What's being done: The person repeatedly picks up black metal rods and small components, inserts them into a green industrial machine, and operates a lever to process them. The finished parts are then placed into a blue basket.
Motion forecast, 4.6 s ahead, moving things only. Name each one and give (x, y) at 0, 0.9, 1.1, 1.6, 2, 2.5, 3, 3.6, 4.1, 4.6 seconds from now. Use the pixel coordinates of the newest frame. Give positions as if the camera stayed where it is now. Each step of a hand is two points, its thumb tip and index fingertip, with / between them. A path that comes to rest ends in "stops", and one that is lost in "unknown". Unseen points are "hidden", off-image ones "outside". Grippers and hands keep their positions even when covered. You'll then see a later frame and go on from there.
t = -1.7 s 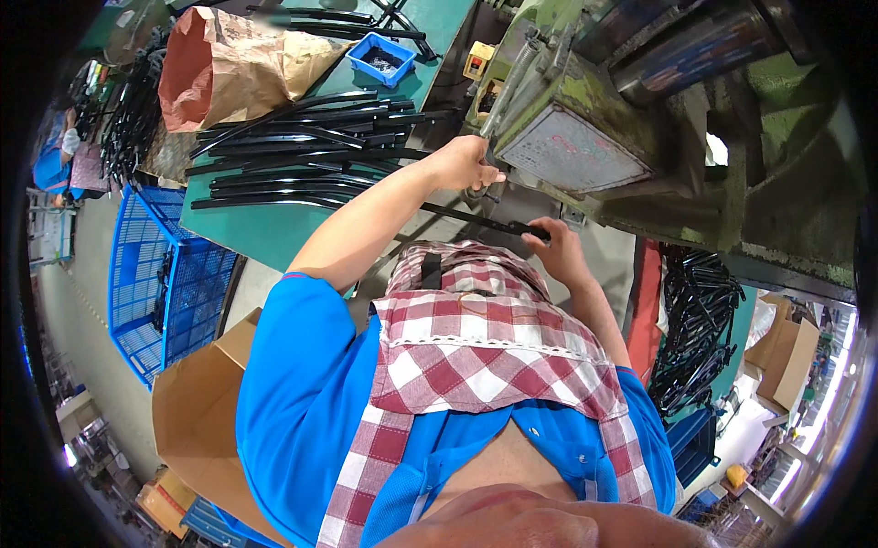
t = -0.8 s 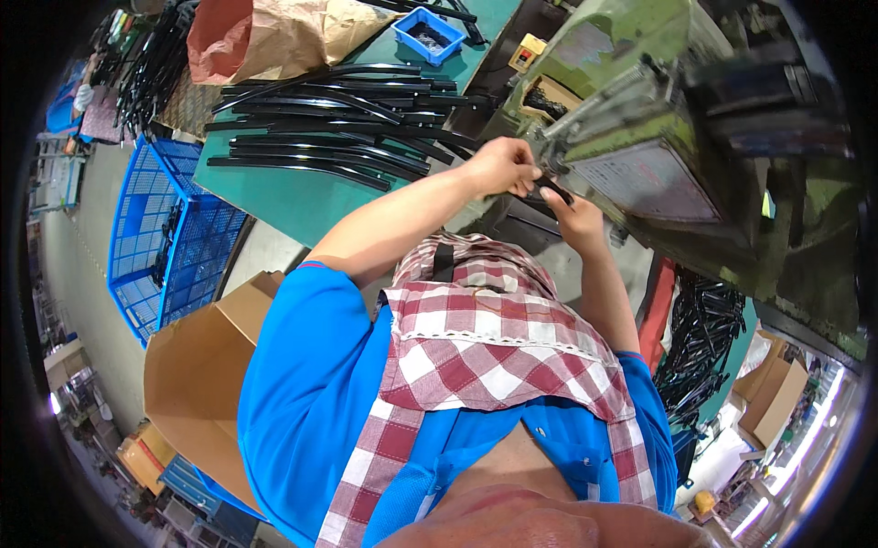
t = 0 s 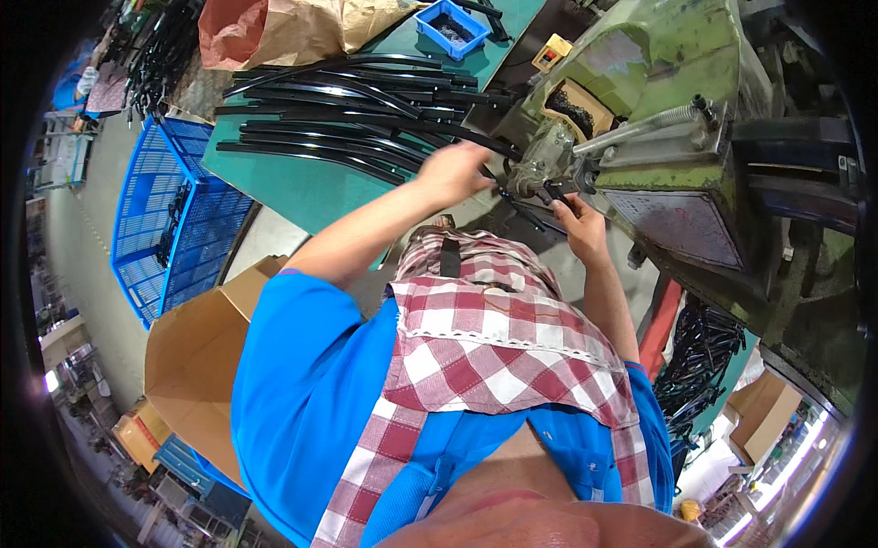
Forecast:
long curved black metal rod: hidden (484, 189) (498, 194) (551, 210) (566, 199) (544, 185) (516, 177) (535, 202) (525, 193) (541, 198)
left hand: (482, 181)/(482, 164) (453, 178)/(468, 168) (525, 221)/(541, 206) (514, 188)/(515, 182) (540, 175)/(547, 169) (525, 173)/(528, 165) (556, 145)/(555, 138) (574, 116)/(570, 118) (581, 112)/(584, 110) (569, 180)/(570, 173)
right hand: (556, 203)/(557, 203) (548, 230)/(563, 207) (555, 244)/(567, 226) (629, 249)/(630, 242) (655, 234)/(649, 226) (550, 204)/(567, 194) (554, 207)/(567, 200) (564, 228)/(574, 218) (565, 230)/(589, 207) (588, 238)/(607, 218)

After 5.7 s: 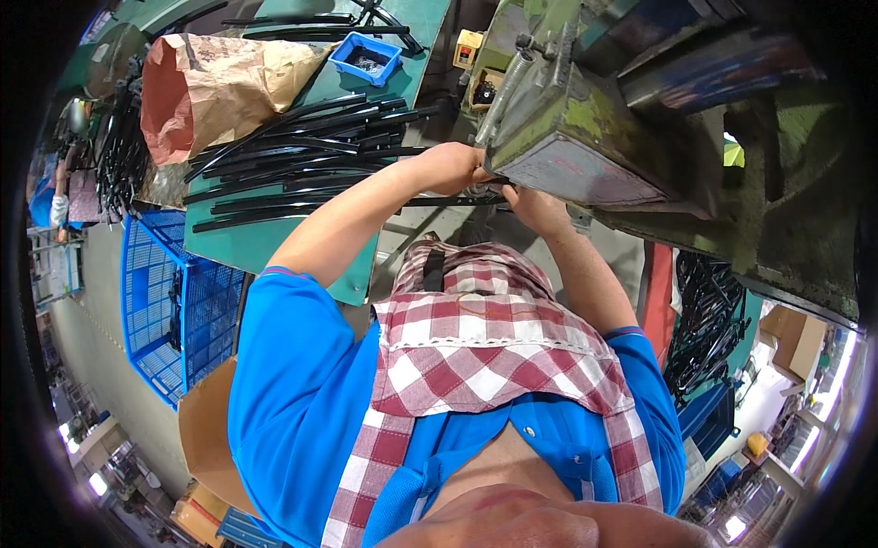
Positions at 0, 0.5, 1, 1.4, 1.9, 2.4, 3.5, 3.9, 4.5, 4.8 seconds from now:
long curved black metal rod: (494, 179) (520, 182) (511, 184) (504, 181) (497, 176) (543, 232) (497, 450) outside (533, 470) (532, 474)
left hand: (490, 177)/(489, 168) (512, 198)/(494, 178) (490, 200)/(480, 178) (486, 199)/(475, 177) (477, 198)/(470, 169) (507, 247)/(495, 234) (494, 406)/(513, 414) (509, 352)/(518, 355) (492, 325)/(501, 326) (494, 323)/(503, 323)
right hand: (501, 187)/(510, 166) (525, 202)/(538, 186) (527, 198)/(534, 181) (525, 197)/(533, 180) (531, 189)/(544, 179) (560, 248)/(566, 234) (488, 510)/(483, 521) (480, 538)/(467, 539) (513, 445)/(502, 441) (499, 450)/(491, 460)

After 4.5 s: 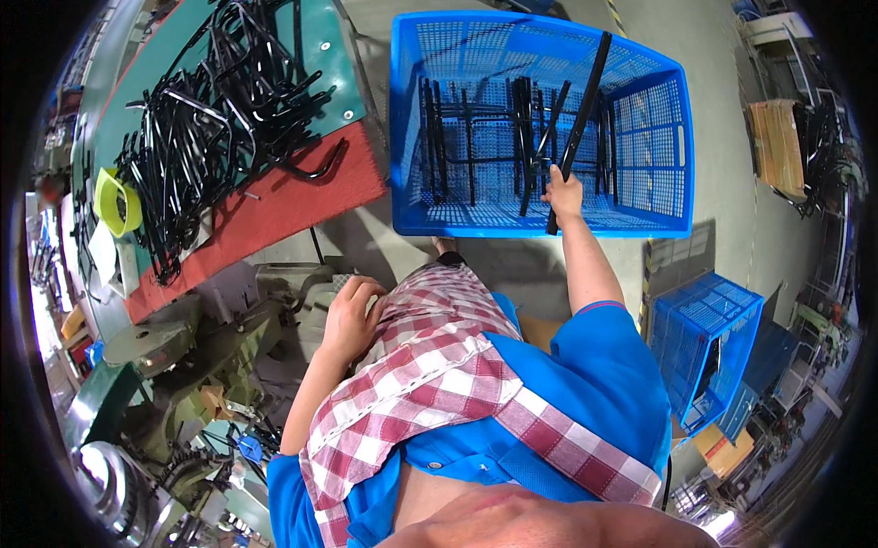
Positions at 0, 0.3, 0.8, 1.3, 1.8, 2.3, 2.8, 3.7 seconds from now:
hook-shaped black metal tube: (313, 174) (313, 174) (346, 155) (419, 70) hidden hidden hidden hidden
small black metal link: hidden hidden hidden hidden hidden (273, 319) (256, 340) (277, 326)
left hand: (384, 302)/(381, 293) (379, 304)/(375, 295) (376, 309)/(372, 302) (369, 315)/(365, 313) (300, 291)/(295, 283) (259, 327)/(270, 310) (256, 386)/(266, 384) (211, 336)/(214, 333)
right hand: (552, 166)/(552, 180) (570, 170)/(586, 173) (400, 114)/(404, 105) (456, 76)/(455, 69) (273, 209)/(238, 210) (282, 324)/(249, 329) (262, 347)/(262, 341) (280, 337)/(277, 326)

